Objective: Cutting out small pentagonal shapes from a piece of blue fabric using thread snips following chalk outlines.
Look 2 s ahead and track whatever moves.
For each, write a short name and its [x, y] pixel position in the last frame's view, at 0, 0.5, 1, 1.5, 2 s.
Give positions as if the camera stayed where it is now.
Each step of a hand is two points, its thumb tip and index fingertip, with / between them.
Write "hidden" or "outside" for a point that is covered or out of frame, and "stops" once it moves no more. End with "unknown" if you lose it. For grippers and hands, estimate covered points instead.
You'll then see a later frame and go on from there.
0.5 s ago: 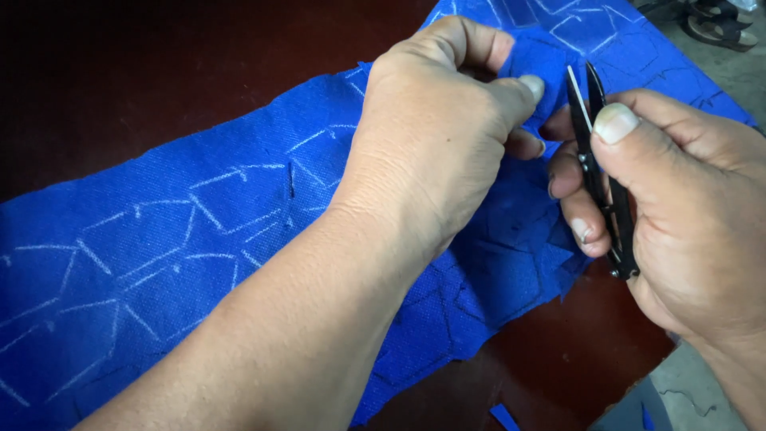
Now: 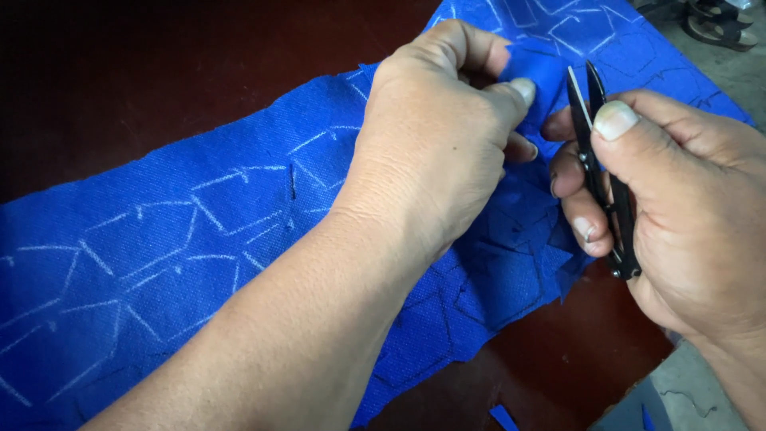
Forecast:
small blue fabric piece: [536, 75] [544, 82] [543, 86] [550, 92] [555, 94]
left hand: [527, 85]/[515, 83] [535, 93]/[518, 85] [547, 94]/[531, 106] [558, 98]/[536, 128] [566, 103]/[533, 132]
right hand: [602, 106]/[551, 134] [601, 118]/[552, 137] [596, 119]/[556, 139] [593, 114]/[575, 153] [593, 113]/[579, 144]

